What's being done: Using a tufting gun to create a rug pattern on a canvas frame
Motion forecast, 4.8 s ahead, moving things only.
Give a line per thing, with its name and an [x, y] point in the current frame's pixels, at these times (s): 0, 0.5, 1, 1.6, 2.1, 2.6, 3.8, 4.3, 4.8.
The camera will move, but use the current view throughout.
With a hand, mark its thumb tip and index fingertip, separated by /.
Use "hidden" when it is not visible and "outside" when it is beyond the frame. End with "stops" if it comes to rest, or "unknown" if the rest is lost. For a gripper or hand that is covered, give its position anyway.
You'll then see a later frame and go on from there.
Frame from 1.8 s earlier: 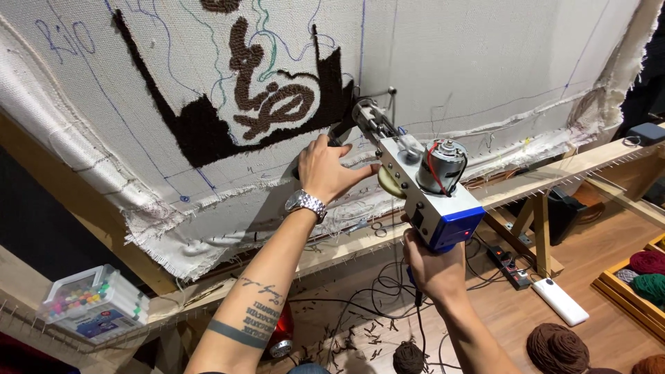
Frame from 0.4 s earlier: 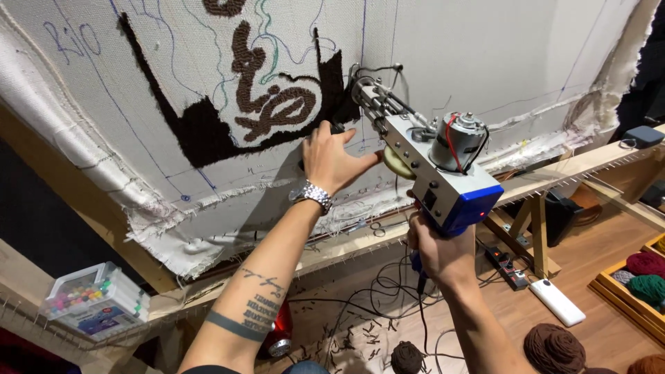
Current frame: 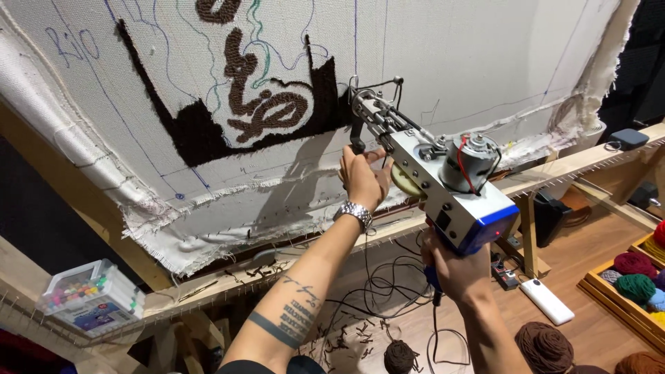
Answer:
silver and blue tufting gun: [447, 187] [480, 202] [494, 221] [505, 237] [512, 244] [521, 245] [489, 263] stops
left hand: [390, 166]/[384, 158] [417, 168]/[410, 177] [432, 189]/[423, 179] [357, 132]/[355, 126] [390, 162]/[373, 152] [365, 64]/[363, 64] [332, 204]/[332, 164] [342, 191]/[339, 148] [330, 136]/[330, 134]
right hand: [429, 235]/[433, 250] [455, 259]/[460, 255] [470, 265]/[471, 250] [478, 282]/[485, 295] [487, 287]/[492, 311] [497, 289]/[507, 296] [480, 317]/[488, 296] [476, 320]/[481, 295] [483, 318]/[481, 299]

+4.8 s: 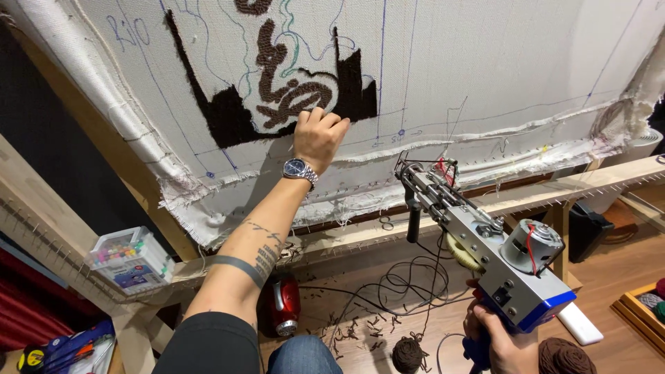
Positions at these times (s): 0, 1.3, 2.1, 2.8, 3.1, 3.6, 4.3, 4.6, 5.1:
silver and blue tufting gun: [490, 256] [490, 257] [490, 258] [485, 257] [489, 256] [462, 239] [351, 222] [340, 217] [348, 227]
left hand: [347, 122]/[347, 120] [359, 145]/[355, 148] [368, 155]/[364, 155] [345, 123]/[344, 128] [382, 147]/[380, 150] [356, 225]/[361, 218] [295, 261]/[311, 257] [287, 260]/[307, 261] [300, 272]/[305, 255]
right hand: [478, 305]/[479, 288] [476, 306]/[474, 292] [475, 306]/[471, 288] [473, 309]/[481, 288] [475, 306]/[479, 286] [475, 292]/[469, 280] [365, 176]/[343, 183] [328, 141]/[335, 135] [347, 168]/[360, 183]

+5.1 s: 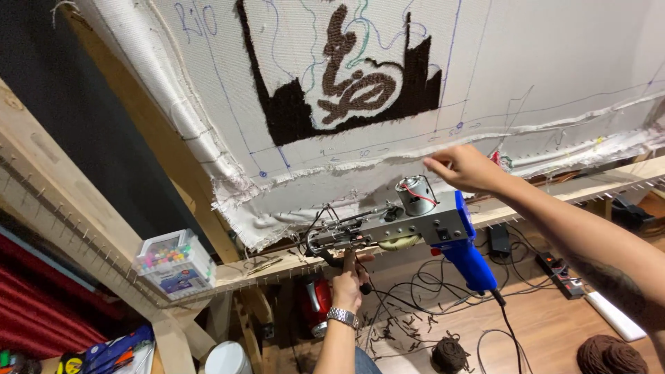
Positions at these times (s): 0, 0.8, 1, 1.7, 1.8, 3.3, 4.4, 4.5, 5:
silver and blue tufting gun: [407, 226] [429, 218] [443, 223] [463, 232] [462, 232] [600, 183] [565, 163] [552, 161] [519, 166]
left hand: [358, 275]/[362, 257] [364, 248]/[380, 252] [375, 255]/[387, 270] [389, 260]/[388, 269] [390, 259]/[389, 269] [505, 180]/[484, 197] [480, 163]/[460, 168] [469, 162]/[449, 164] [412, 146]/[408, 151]
right hand: [424, 164]/[435, 179] [482, 260]/[468, 260] [472, 260]/[475, 266] [475, 258]/[478, 267] [474, 258]/[478, 266] [594, 234]/[607, 237] [553, 215]/[559, 220] [541, 211]/[548, 220] [505, 208]/[507, 215]

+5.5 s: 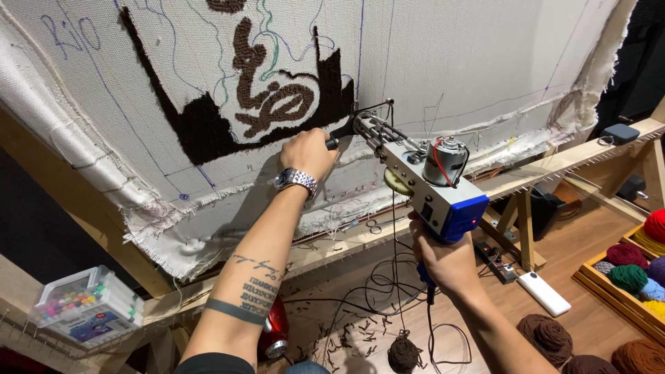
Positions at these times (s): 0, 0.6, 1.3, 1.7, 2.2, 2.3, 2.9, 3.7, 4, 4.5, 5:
silver and blue tufting gun: [426, 181] [427, 185] [426, 184] [424, 181] [423, 175] [423, 175] [423, 170] [425, 161] [424, 157] [428, 148] [465, 171]
left hand: [330, 151]/[331, 149] [332, 154]/[332, 159] [326, 141]/[326, 133] [321, 139]/[324, 132] [321, 132]/[321, 123] [323, 131]/[321, 119] [320, 128]/[319, 117] [319, 121]/[317, 107] [320, 119]/[315, 103] [320, 108]/[318, 94] [379, 143]/[358, 153]
right hand: [422, 232]/[422, 234] [412, 234]/[407, 222] [406, 235]/[402, 231] [405, 230]/[402, 229] [401, 223]/[400, 227] [401, 222]/[399, 228] [399, 215]/[398, 225] [406, 206]/[405, 224] [403, 202]/[403, 223] [408, 198]/[410, 223] [443, 224]/[439, 224]

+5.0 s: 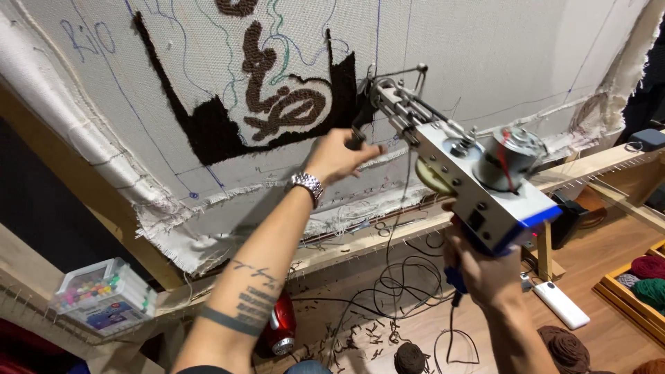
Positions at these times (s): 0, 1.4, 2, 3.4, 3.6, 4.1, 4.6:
silver and blue tufting gun: [473, 179] [540, 232] [548, 229] [520, 213] [521, 212] [520, 204] [506, 192]
left hand: [385, 147]/[364, 157] [441, 208]/[453, 194] [406, 158]/[407, 166] [434, 198]/[440, 204] [434, 217]/[430, 221] [433, 207]/[429, 210] [430, 199]/[426, 190]
right hand: [447, 233]/[444, 233] [519, 286]/[507, 265] [522, 287]/[540, 312] [513, 271]/[518, 280] [516, 271]/[507, 262] [511, 262]/[525, 281] [494, 252]/[499, 253]

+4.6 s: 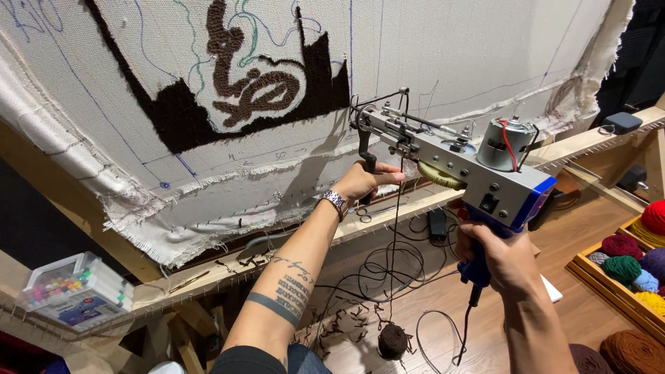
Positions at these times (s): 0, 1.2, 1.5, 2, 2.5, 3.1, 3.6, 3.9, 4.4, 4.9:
silver and blue tufting gun: [474, 171] [425, 164] [422, 163] [419, 162] [418, 160] [420, 154] [420, 146] [418, 147] [416, 141] [413, 136]
left hand: [402, 180]/[400, 172] [371, 153]/[363, 152] [378, 149]/[369, 149] [368, 143]/[361, 146] [361, 132]/[359, 146] [361, 129]/[358, 145] [357, 121]/[354, 141] [356, 118]/[352, 137] [354, 118]/[348, 138] [352, 103]/[347, 122]
right hand: [461, 230]/[466, 231] [425, 220]/[425, 220] [414, 216]/[416, 225] [403, 212]/[402, 226] [404, 211]/[401, 231] [402, 206]/[400, 225] [400, 201]/[399, 211] [395, 200]/[396, 206] [392, 193]/[393, 192] [385, 189]/[386, 181]

